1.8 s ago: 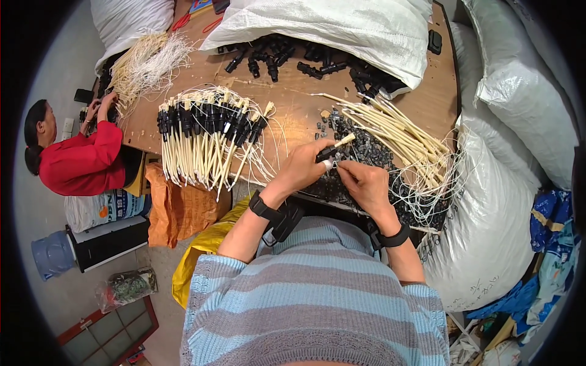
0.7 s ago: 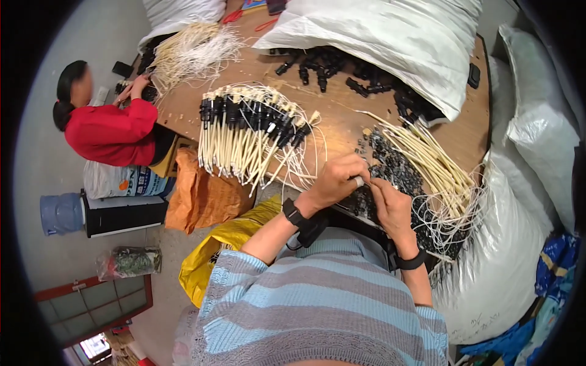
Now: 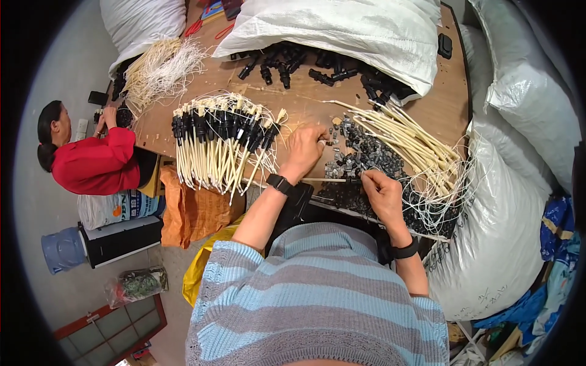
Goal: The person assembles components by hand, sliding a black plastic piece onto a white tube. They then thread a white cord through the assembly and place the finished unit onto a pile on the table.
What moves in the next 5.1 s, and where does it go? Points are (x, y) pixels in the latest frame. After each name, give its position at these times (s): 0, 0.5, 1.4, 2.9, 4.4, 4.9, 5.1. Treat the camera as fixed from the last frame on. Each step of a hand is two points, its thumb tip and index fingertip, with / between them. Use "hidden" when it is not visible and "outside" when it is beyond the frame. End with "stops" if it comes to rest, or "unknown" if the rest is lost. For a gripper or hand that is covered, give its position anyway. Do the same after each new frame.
cream tube with black fitting and cord: (341, 180) (355, 174) (351, 174) (332, 167) hidden hidden hidden
left hand: (319, 141)/(323, 134) (343, 161)/(355, 149) (343, 169)/(352, 158) (320, 167)/(325, 159) (305, 75)/(293, 57) (312, 104)/(322, 93) (315, 120)/(320, 113)
right hand: (363, 176)/(363, 176) (366, 169)/(365, 171) (363, 175)/(361, 170) (352, 167)/(358, 155) (344, 187)/(346, 181) (404, 162)/(407, 157) (409, 164)/(412, 162)

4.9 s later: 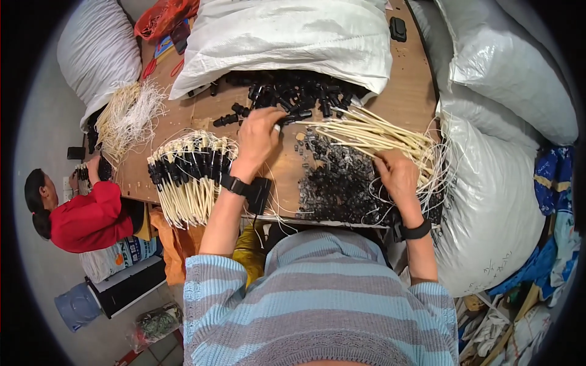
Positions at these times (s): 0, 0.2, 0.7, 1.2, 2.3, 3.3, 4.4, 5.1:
black plastic fitting: hidden (284, 139) (292, 148) (318, 176) (303, 168) (309, 170) hidden hidden
cream tube with white cord: hidden hidden (347, 150) (337, 178) (315, 158) (323, 159) (252, 236) (308, 215)
left hand: (273, 125)/(280, 111) (280, 140)/(284, 132) (284, 154)/(294, 138) (306, 176)/(323, 166) (306, 175)/(311, 158) (308, 180)/(315, 164) (296, 197)/(297, 194) (298, 193)/(310, 183)
right hand: (377, 161)/(379, 155) (383, 161)/(385, 158) (370, 160)/(372, 156) (344, 178)/(351, 175) (389, 169)/(385, 179) (336, 182)/(336, 179) (305, 194)/(302, 188) (329, 199)/(329, 195)

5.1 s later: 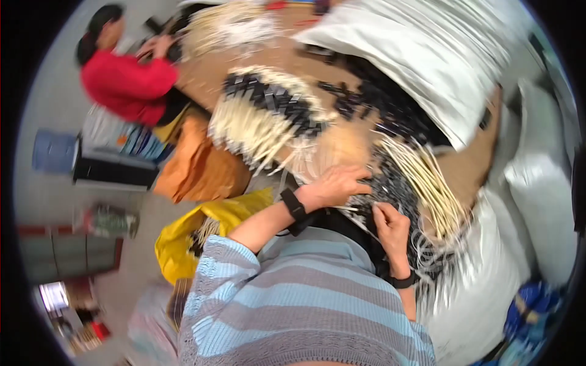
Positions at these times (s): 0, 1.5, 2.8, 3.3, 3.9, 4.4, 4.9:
black plastic fitting: hidden (372, 192) hidden (308, 149) hidden hidden hidden
cream tube with white cord: (348, 209) (334, 180) hidden (257, 175) hidden hidden hidden
black plastic fitting: hidden hidden hidden hidden hidden (382, 143) (367, 140)
left hand: (351, 186)/(368, 186) (374, 198)/(382, 191) (355, 194)/(355, 190) (301, 155)/(304, 144) (352, 127)/(362, 117) (378, 139)/(391, 140) (372, 148)/(377, 140)
right hand: (375, 207)/(376, 205) (381, 198)/(379, 199) (365, 183)/(371, 186) (384, 171)/(387, 168) (391, 201)/(397, 195) (423, 213)/(426, 210) (419, 202)/(421, 199)

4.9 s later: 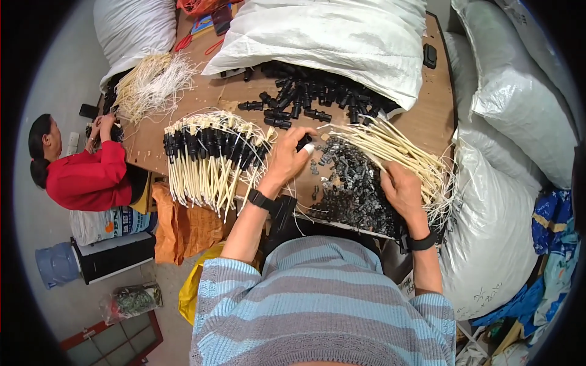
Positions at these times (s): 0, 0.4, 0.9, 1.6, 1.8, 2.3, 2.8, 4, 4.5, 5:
black plastic fitting: (303, 141) (312, 170) (292, 168) (312, 172) (318, 178) (327, 191) (325, 192) hidden hidden hidden
cream tube with white cord: (368, 156) (340, 182) (304, 151) (325, 154) (335, 169) (335, 190) (329, 190) hidden (287, 188) hidden
left hand: (312, 146)/(313, 135) (311, 172)/(320, 161) (298, 175)/(298, 169) (325, 182)/(324, 174) (310, 185)/(320, 172) (316, 196)/(331, 180) (320, 194)/(325, 191) (330, 157)/(339, 142) (338, 176)/(339, 164) (297, 183)/(296, 178)
right hand: (384, 174)/(386, 170) (366, 195)/(367, 190) (399, 174)/(391, 192) (332, 198)/(335, 186) (344, 187)/(342, 183) (337, 194)/(335, 189) (334, 194)/(337, 192) (359, 180)/(359, 184) (348, 174)/(344, 178) (310, 176)/(314, 174)

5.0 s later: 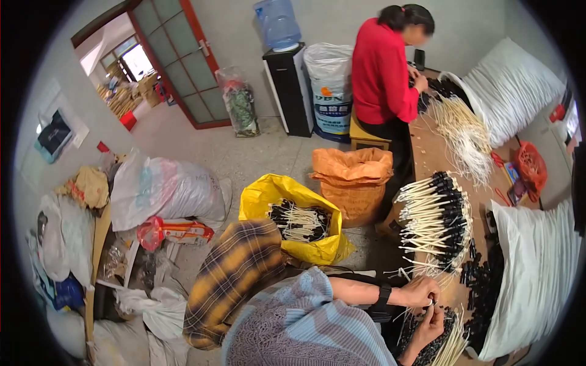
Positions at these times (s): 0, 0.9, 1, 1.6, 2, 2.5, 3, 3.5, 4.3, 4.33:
black plastic fitting: hidden hidden hidden (418, 290) (455, 237) (455, 240) hidden hidden hidden hidden
cream tube with white cord: hidden hidden hidden (389, 262) (423, 223) (426, 227) hidden hidden hidden hidden
cream tube with black fitting and cord: hidden hidden hidden hidden hidden hidden hidden (435, 254) (429, 265) (429, 265)
left hand: (427, 298)/(431, 296) (413, 302)/(417, 296) (413, 304)/(415, 298) (412, 288)/(421, 287) (449, 238)/(457, 234) (447, 239)/(460, 234) (427, 238)/(443, 229) (424, 261)/(437, 250) (421, 267)/(437, 257) (420, 267)/(436, 258)
right hand: (433, 306)/(430, 308) (423, 307)/(426, 305) (424, 304)/(423, 308) (420, 310)/(427, 307) (411, 321)/(416, 319) (409, 327)/(412, 327) (431, 310)/(432, 311) (459, 273)/(464, 266) (440, 269)/(439, 271) (440, 269)/(438, 271)

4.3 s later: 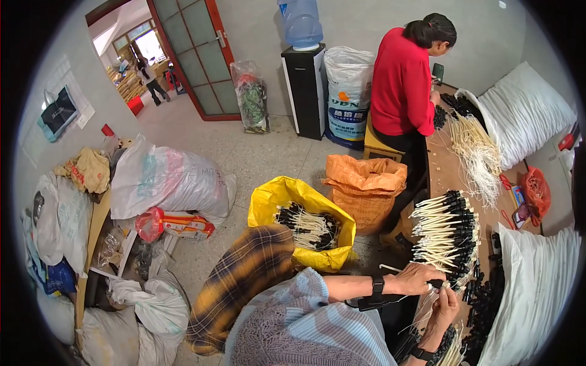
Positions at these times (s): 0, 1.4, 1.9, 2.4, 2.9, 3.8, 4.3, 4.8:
cream tube with black fitting and cord: (435, 284) hidden (453, 289) stops
black plastic fitting: hidden (462, 294) (445, 312) (446, 305) (438, 316) (429, 322) (422, 331) (425, 333)
cream tube with white cord: hidden hidden (440, 354) (443, 345) (431, 344) (441, 329) (427, 341) (424, 339)
left hand: (426, 285)/(443, 277) (457, 289)/(468, 293) (442, 311)/(448, 309) (444, 307)/(452, 304) (437, 318)/(443, 320) (425, 328)/(430, 328) (419, 323)/(427, 329) (421, 329)/(428, 334)
right hand: (445, 288)/(443, 289) outside outside (428, 365)/(429, 365) (420, 365)/(420, 364) (421, 341)/(426, 341) stops

